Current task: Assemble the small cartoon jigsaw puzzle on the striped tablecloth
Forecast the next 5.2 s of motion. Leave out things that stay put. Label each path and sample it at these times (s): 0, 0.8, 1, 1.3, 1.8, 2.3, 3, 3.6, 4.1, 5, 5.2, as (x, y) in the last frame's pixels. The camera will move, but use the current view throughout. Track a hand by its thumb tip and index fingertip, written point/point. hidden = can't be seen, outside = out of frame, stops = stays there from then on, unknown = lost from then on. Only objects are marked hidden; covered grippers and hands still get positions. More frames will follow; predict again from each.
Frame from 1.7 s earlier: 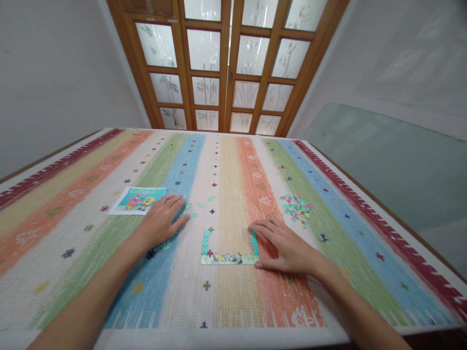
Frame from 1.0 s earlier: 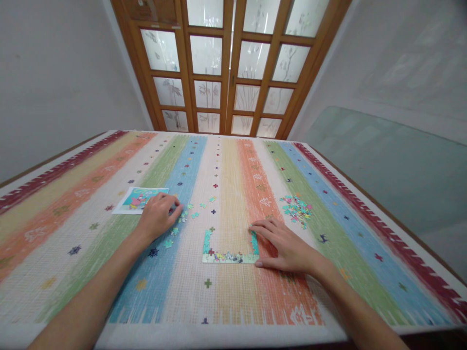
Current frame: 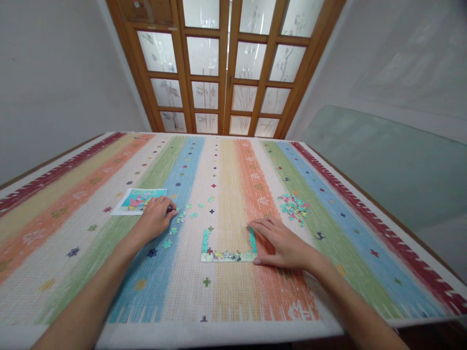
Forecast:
turquoise puzzle edge piece: (174, 209) (204, 224) stops
left hand: (176, 212)/(174, 213) (199, 223)/(200, 222) (203, 225)/(203, 226) (204, 226)/(206, 226) (205, 226)/(210, 227) (206, 226)/(211, 228) (205, 226)/(209, 225) (209, 260)/(215, 226) (185, 214)/(187, 201) (181, 212)/(184, 210) (183, 211)/(186, 209)

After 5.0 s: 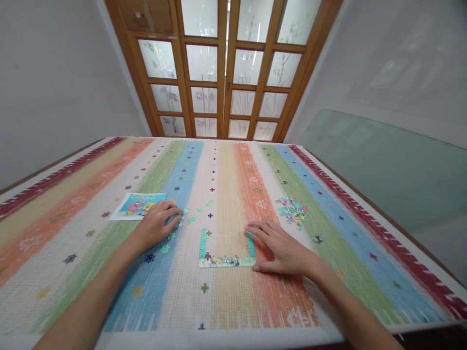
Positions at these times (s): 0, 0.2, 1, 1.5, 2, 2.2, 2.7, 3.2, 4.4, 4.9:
turquoise puzzle corner piece: (209, 203) (209, 203) (209, 203) (209, 203) (209, 203) (210, 200) (208, 203) (214, 212) (205, 230) (204, 230)
left hand: (179, 216)/(183, 214) (182, 216)/(184, 214) (184, 216)/(188, 217) (199, 216)/(204, 212) (200, 212)/(204, 209) (203, 207)/(209, 203) (212, 204)/(205, 204) (215, 212)/(203, 208) (202, 235)/(202, 235) (203, 233)/(202, 232)
right hand: (254, 270)/(244, 233) (254, 270)/(243, 233) (254, 270)/(244, 232) (255, 269)/(244, 230) (254, 267)/(243, 230) (254, 267)/(243, 229) (249, 251)/(242, 226) (216, 221)/(215, 214) (209, 234)/(208, 231) (207, 233)/(209, 233)

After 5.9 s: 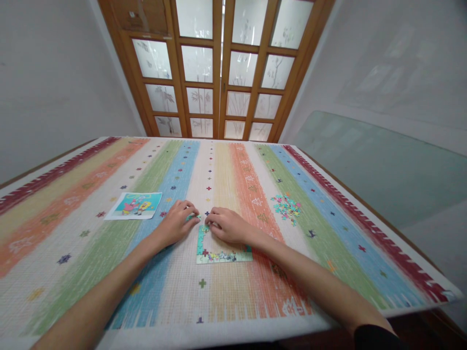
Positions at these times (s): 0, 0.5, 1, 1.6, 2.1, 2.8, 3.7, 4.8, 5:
turquoise puzzle edge piece: (198, 216) (202, 220) (205, 223) (208, 226) stops
left hand: (198, 218)/(198, 218) (202, 219)/(200, 224) (205, 219)/(202, 225) (204, 230)/(205, 230) (205, 231)/(205, 231) (205, 231)/(205, 231) (204, 231)/(205, 231) (191, 215)/(194, 213) (182, 212)/(186, 211)
right hand: (211, 226)/(205, 226) (206, 228)/(201, 222) (206, 231)/(206, 223) (213, 231)/(212, 225) (214, 233)/(213, 229) (215, 231)/(212, 229) (213, 231)/(213, 229) (217, 224)/(219, 227) (224, 218)/(226, 222)

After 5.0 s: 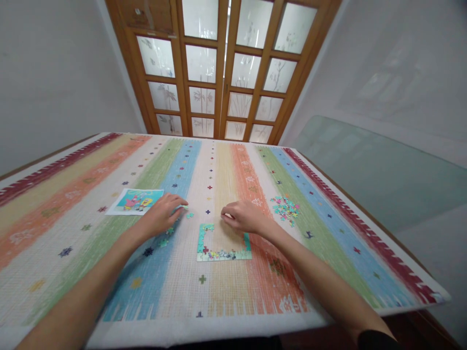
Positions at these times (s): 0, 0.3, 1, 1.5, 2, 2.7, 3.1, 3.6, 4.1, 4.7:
left hand: (184, 209)/(187, 209) (178, 212)/(181, 214) (173, 212)/(178, 212) (185, 213)/(186, 210) (184, 210)/(185, 208) (181, 208)/(186, 209) (167, 208)/(178, 209) (169, 209)/(176, 213) (188, 210)/(185, 211) (184, 208)/(187, 208)
right hand: (225, 217)/(226, 221) (232, 221)/(231, 223) (239, 222)/(238, 224) (239, 224)/(237, 227) (238, 225)/(236, 228) stops

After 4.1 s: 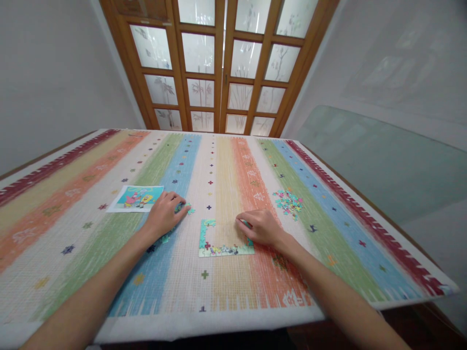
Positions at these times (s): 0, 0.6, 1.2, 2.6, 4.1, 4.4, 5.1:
mint green puzzle piece: (187, 204) (187, 204) (188, 205) (217, 222) stops
left hand: (188, 207)/(185, 207) (184, 205)/(188, 204) (187, 206)/(187, 208) (206, 225)/(216, 224) (174, 217)/(177, 214) (176, 216)/(175, 218) (177, 220)/(171, 220)
right hand: (239, 221)/(240, 227) (237, 222)/(238, 227) (236, 223)/(236, 228) (218, 226)/(223, 223) (231, 223)/(229, 225) (234, 222)/(231, 223) (232, 226)/(231, 229)

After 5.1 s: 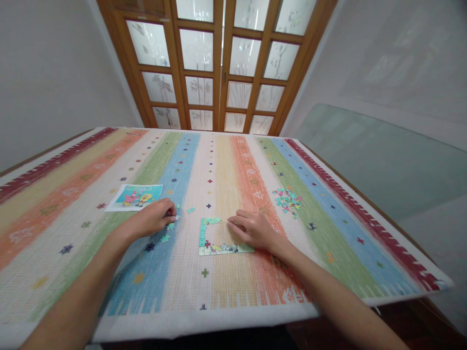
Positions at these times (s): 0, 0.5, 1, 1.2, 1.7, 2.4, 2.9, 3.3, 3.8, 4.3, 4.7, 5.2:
pale turquoise puzzle piece: (176, 217) (200, 221) (215, 230) (216, 231) (220, 231) (226, 221) stops
left hand: (176, 219)/(171, 218) (199, 222)/(199, 224) (215, 227)/(209, 223) (217, 227)/(210, 222) (221, 227)/(210, 217) (191, 214)/(192, 213) (177, 227)/(173, 223) (173, 227)/(170, 225) (176, 224)/(173, 224) (180, 222)/(180, 223) (175, 223)/(182, 222) (180, 223)/(177, 226)
right hand: (232, 224)/(231, 228) (224, 230)/(218, 226) (220, 236)/(212, 229) (219, 238)/(212, 228) (220, 239)/(215, 229) (224, 227)/(226, 220) (220, 225)/(224, 220) (223, 225)/(223, 221) (223, 224)/(222, 221) (224, 224)/(224, 223) (224, 224)/(224, 223) (228, 221)/(226, 221)

